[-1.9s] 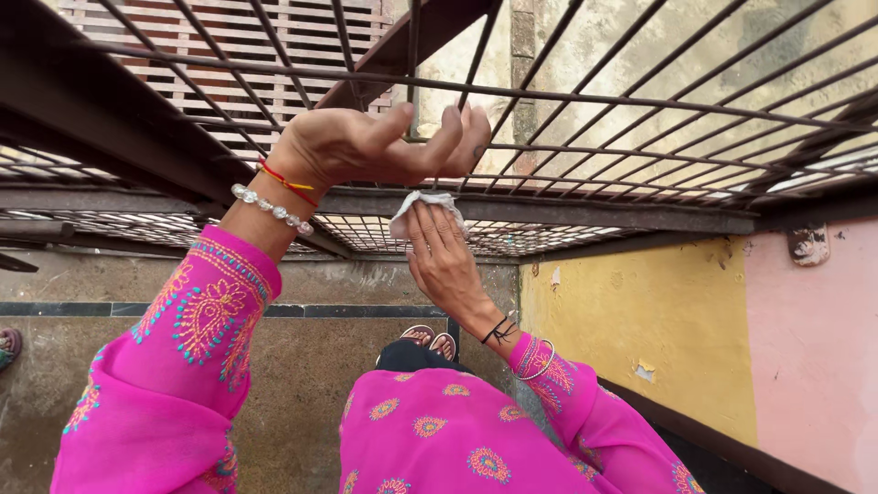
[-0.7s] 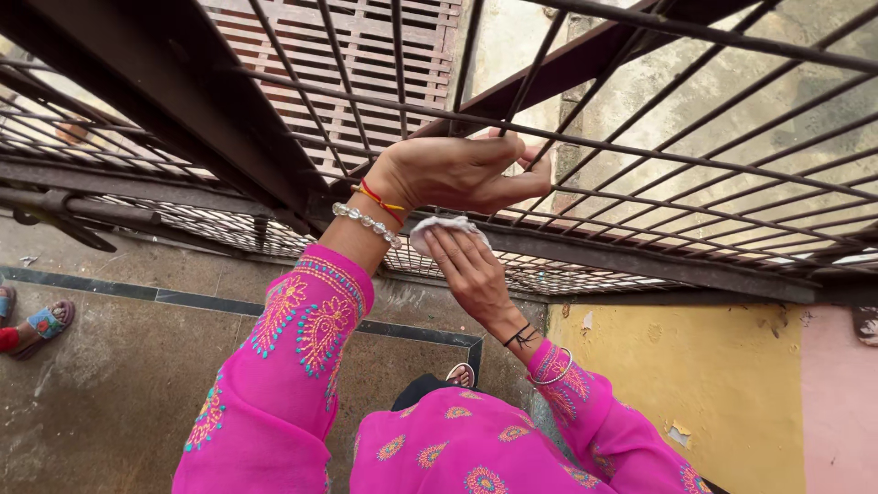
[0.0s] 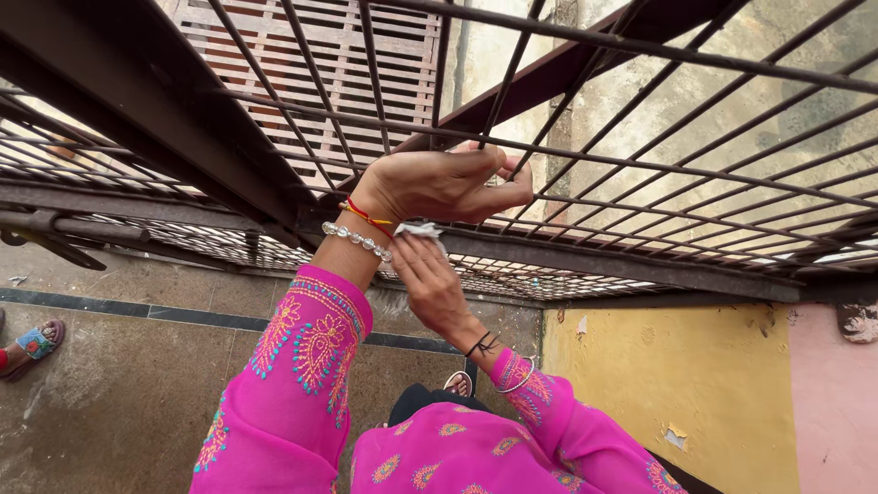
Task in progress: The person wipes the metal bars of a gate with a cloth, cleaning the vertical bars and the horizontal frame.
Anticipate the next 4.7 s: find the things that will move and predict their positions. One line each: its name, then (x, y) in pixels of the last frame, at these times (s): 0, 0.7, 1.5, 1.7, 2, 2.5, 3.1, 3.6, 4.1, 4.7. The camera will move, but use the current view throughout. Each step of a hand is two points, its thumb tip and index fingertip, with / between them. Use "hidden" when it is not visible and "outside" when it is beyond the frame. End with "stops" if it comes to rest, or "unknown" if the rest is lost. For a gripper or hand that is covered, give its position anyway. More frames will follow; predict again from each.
white cloth: (418, 233) (452, 254) (589, 264) (581, 261) (491, 247) (582, 264) (419, 237) (646, 271) (437, 241) (393, 223)
left hand: (501, 175)/(485, 181) (497, 175)/(489, 179) (499, 169)/(490, 164) (502, 171)/(493, 167) (503, 172)/(491, 162) (494, 168)/(486, 161) (495, 172)/(492, 167) (485, 157)/(486, 155) (476, 157)/(488, 163) (467, 143)/(489, 159)
right hand: (412, 271)/(395, 249) (479, 286)/(463, 263) (597, 285)/(593, 265) (573, 278)/(572, 260) (483, 263)/(481, 245) (580, 282)/(580, 262) (430, 265)/(414, 236) (627, 285)/(637, 268) (427, 275)/(424, 246) (385, 264)/(373, 240)

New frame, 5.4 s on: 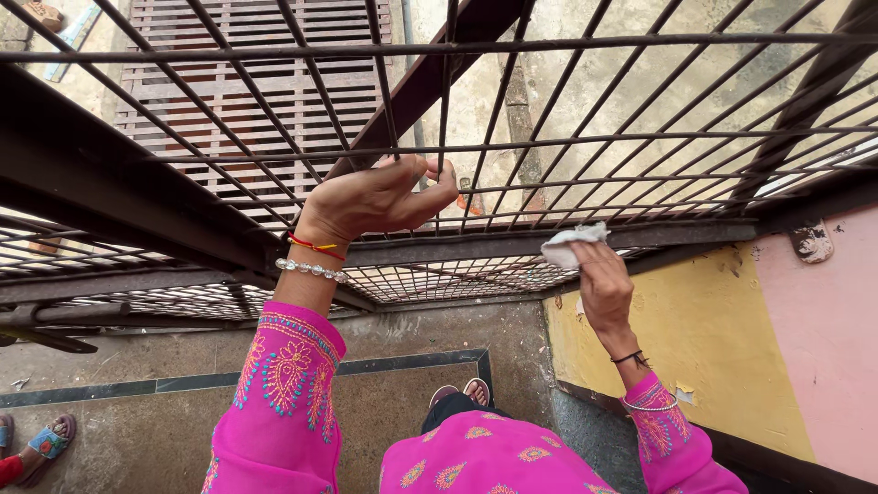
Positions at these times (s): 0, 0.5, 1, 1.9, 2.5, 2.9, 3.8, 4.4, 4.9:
white cloth: (573, 243) (594, 169) (553, 182) (563, 177) (518, 187) (496, 180) (566, 206) (564, 194) (563, 185)
left hand: (428, 180)/(425, 170) (423, 177)/(423, 171) (384, 167)/(426, 173) (402, 166)/(424, 161) (401, 171)/(425, 170) (402, 172)/(433, 169) (411, 172)/(430, 164) (406, 164)/(430, 158) (410, 165)/(435, 151)
right hand: (580, 256)/(576, 235) (575, 205)/(603, 171) (534, 186)/(551, 179) (556, 186)/(568, 177) (516, 197)/(524, 184) (486, 186)/(498, 166) (538, 207)/(564, 206) (558, 199)/(570, 191) (570, 195)/(578, 183)

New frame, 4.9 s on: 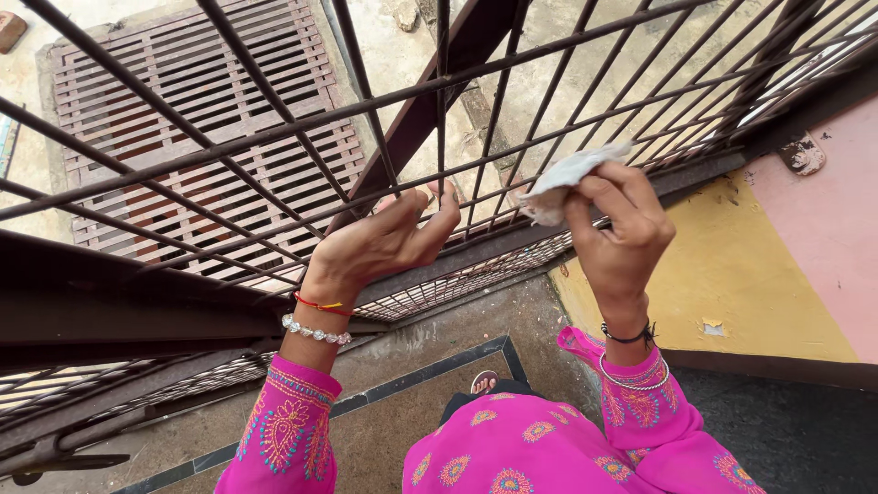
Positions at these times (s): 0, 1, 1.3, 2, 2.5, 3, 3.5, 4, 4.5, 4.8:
white cloth: (568, 177) (613, 153) (593, 169) (544, 205) (518, 207) (499, 212) (473, 233) (462, 236) (472, 232) (478, 229)
left hand: (415, 201)/(435, 180) (420, 193)/(430, 177) (426, 197)/(430, 177) (418, 199)/(429, 180) (413, 195)/(431, 179) (423, 200)/(429, 179) (436, 214)/(454, 187) (404, 192)/(404, 199) (402, 194)/(429, 178) (419, 202)/(420, 198)
right hand: (577, 185)/(583, 172) (625, 167)/(625, 148) (608, 179)/(605, 166) (555, 213)/(547, 204) (527, 214)/(519, 203) (498, 228)/(497, 214) (463, 252)/(467, 238) (446, 260)/(439, 242) (434, 273)/(428, 260) (462, 261)/(451, 240)

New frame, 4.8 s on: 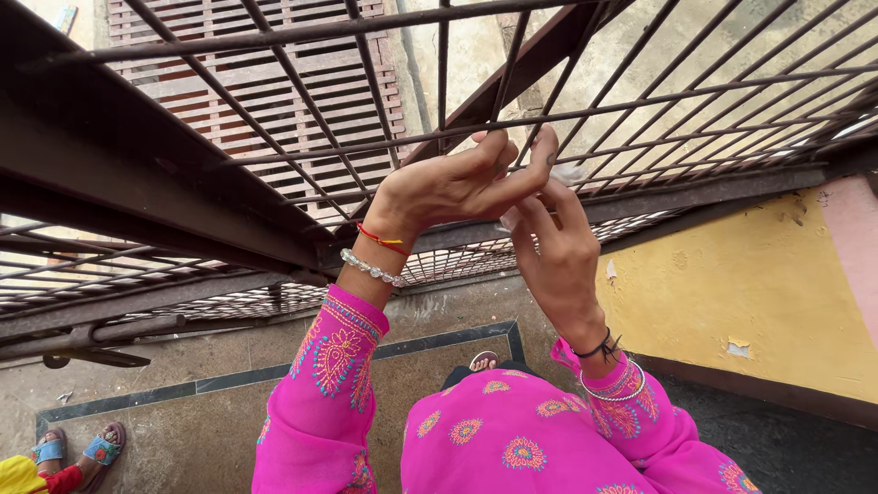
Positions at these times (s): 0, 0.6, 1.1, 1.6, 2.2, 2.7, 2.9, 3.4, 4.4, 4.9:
white cloth: (546, 185) (554, 177) (582, 168) (603, 166) (634, 166) (660, 184) (634, 195) (532, 219) (566, 219) (570, 217)
left hand: (498, 141)/(499, 138) (490, 133)/(476, 141) (488, 132)/(505, 119) (499, 141)/(522, 116) (492, 134)/(516, 112) (490, 131)/(515, 112) (494, 130)/(513, 112) (488, 146)/(525, 125) (495, 141)/(502, 123) (481, 147)/(498, 135)
right hand: (520, 216)/(516, 191) (536, 201)/(544, 181) (567, 176)/(578, 166) (594, 175)/(608, 164) (627, 176)/(633, 170) (661, 200)/(667, 179) (641, 211)/(643, 193) (504, 267)/(520, 219) (558, 261)/(566, 218) (580, 238)/(578, 217)

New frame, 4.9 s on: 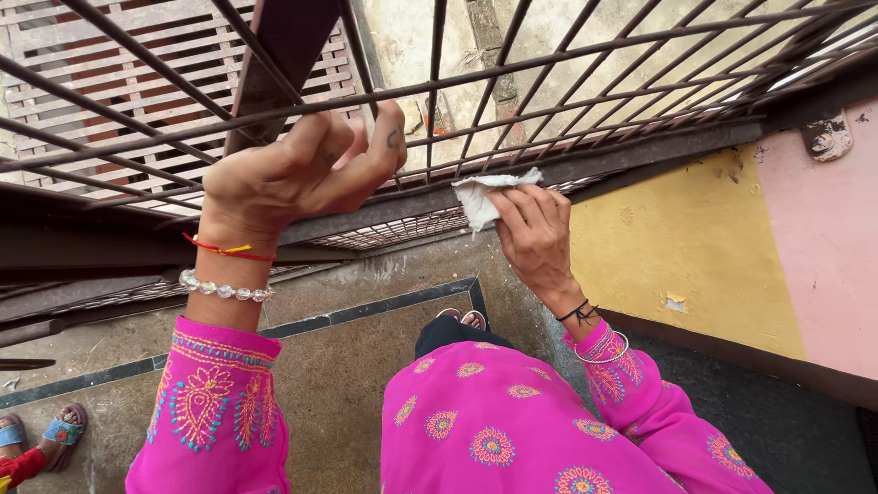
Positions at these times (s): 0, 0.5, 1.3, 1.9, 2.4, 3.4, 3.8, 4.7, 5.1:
white cloth: (490, 193) (478, 189) (444, 205) (438, 208) (319, 243) (336, 233) (415, 217) (458, 205) (465, 202)
left hand: (350, 129)/(369, 114) (347, 129)/(367, 117) (351, 144)/(362, 129) (354, 150)/(372, 125) (355, 156)/(363, 134) (353, 153)/(369, 127) (329, 144)/(339, 145) (335, 154)/(352, 132) (322, 141)/(345, 134)
right hand: (501, 215)/(496, 194) (490, 197)/(488, 185) (432, 259)/(410, 216) (439, 249)/(414, 217) (296, 304)/(281, 282) (340, 263)/(304, 241) (433, 237)/(409, 215) (471, 220)/(453, 205) (464, 225)/(445, 206)

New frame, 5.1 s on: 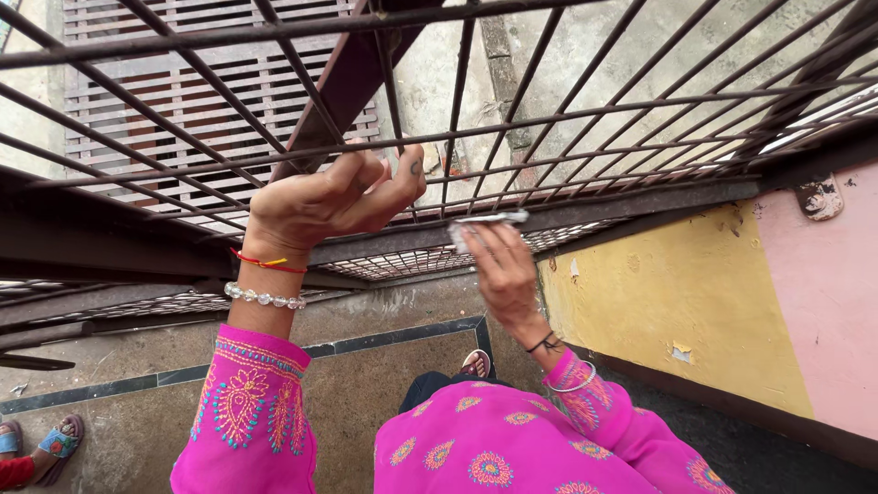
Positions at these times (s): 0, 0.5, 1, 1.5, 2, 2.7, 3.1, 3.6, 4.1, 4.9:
white cloth: (483, 226) (420, 234) (619, 202) (396, 245) (334, 244) (482, 231) (375, 244) (538, 215) (394, 237) (482, 236)
left hand: (370, 161)/(389, 156) (388, 165)/(397, 158) (377, 157)/(392, 156) (396, 163)/(399, 160) (398, 167)/(406, 157) (392, 154)/(403, 152) (392, 155)/(403, 152) (403, 157)/(397, 153) (401, 164)/(399, 155) (383, 163)/(397, 158)
right hand: (481, 248)/(465, 229) (418, 256)/(397, 236) (619, 220)/(604, 202) (395, 280)/(374, 266) (334, 285)/(316, 271) (490, 253)/(471, 243) (384, 273)/(358, 253) (534, 233)/(526, 216) (390, 263)/(367, 240) (481, 254)/(464, 236)

